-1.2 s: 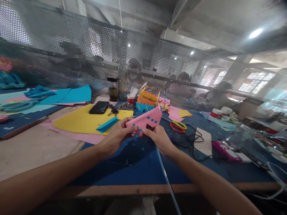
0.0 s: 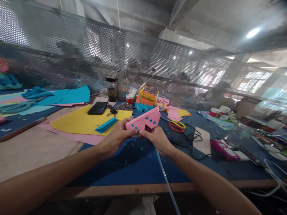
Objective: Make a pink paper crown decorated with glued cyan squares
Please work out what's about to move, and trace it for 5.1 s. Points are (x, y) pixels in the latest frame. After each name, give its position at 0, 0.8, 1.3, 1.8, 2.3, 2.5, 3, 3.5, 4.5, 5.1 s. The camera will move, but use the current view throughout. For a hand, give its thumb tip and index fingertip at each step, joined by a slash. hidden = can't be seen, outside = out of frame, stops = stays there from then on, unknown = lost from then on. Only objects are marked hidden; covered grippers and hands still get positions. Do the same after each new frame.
left hand: (140, 130)/(138, 122) (134, 125)/(136, 120) (127, 116)/(133, 114) (130, 116)/(133, 115) (135, 125)/(133, 114) (134, 125)/(132, 116) (135, 127)/(134, 115) (136, 129)/(135, 116) (135, 129)/(134, 116) (132, 124)/(134, 117)
right hand: (140, 131)/(139, 129) (159, 114)/(155, 116) (158, 114)/(155, 114) (160, 114)/(156, 114) (157, 116)/(155, 115) stops

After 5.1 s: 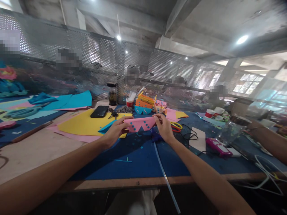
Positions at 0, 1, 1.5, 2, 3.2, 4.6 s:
pink paper crown with cyan squares: (141, 124) (140, 123) (139, 124) (146, 111) (152, 93) (149, 96)
left hand: (132, 124)/(134, 118) (128, 117)/(129, 118) (128, 117)/(129, 118) (126, 115)/(127, 115) (132, 123)/(134, 122) (132, 125)/(136, 124)
right hand: (155, 117)/(153, 117) (155, 118)/(152, 118) (151, 120)/(151, 122) (159, 110)/(158, 112) (160, 93)/(161, 94) (155, 96)/(157, 94)

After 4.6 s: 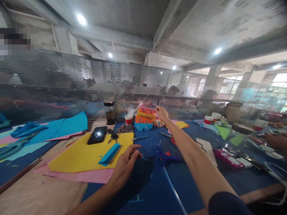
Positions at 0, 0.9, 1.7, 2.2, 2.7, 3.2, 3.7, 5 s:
pink paper crown with cyan squares: (149, 111) (150, 109) hidden hidden (152, 105) (150, 111) hidden (150, 113)

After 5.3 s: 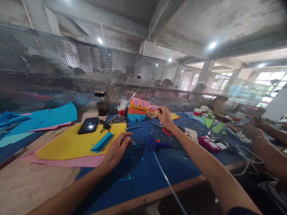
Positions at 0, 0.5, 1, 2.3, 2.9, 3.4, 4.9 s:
blue hot glue gun: (159, 145) (159, 145) (159, 145) (164, 137) (163, 137) (177, 127) (177, 131)
folded cyan paper strip: (102, 142) (102, 142) (102, 142) (111, 135) (110, 135) (110, 134) (117, 133)
left hand: (130, 137)/(132, 135) (126, 133)/(128, 130) (121, 131)/(123, 127) (114, 135)/(114, 131) (110, 135)/(113, 130) (108, 134)/(112, 130) (114, 131)/(118, 126)
right hand: (158, 110)/(156, 110) (165, 126)/(163, 126) (161, 134)/(159, 134) (167, 140)/(163, 133) (167, 140)/(163, 134) (180, 130)/(178, 125) (183, 130)/(182, 126)

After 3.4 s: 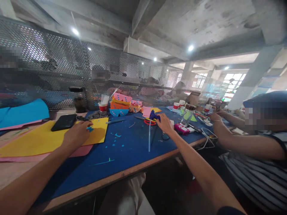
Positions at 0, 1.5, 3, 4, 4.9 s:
blue hot glue gun: (156, 117) (157, 121) (159, 122) stops
folded cyan paper strip: (89, 128) (97, 125) (98, 133) (95, 124) hidden
yellow paper sheet: (49, 139) (49, 139) (49, 139) (55, 137) (65, 136)
left hand: (88, 128)/(92, 125) (93, 124)/(98, 120) (97, 130)/(94, 130) (95, 119)/(97, 117) (79, 126)/(80, 126)
right hand: (159, 119)/(157, 116) (161, 120)/(161, 117) (141, 123)/(139, 121) (102, 126)/(103, 127) (108, 129)/(106, 127)

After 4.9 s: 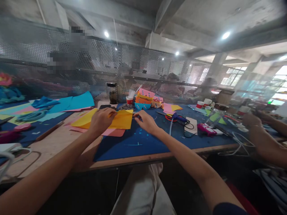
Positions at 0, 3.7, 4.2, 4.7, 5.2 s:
yellow paper sheet: (105, 120) (116, 134) (116, 134) (116, 134) (114, 136)

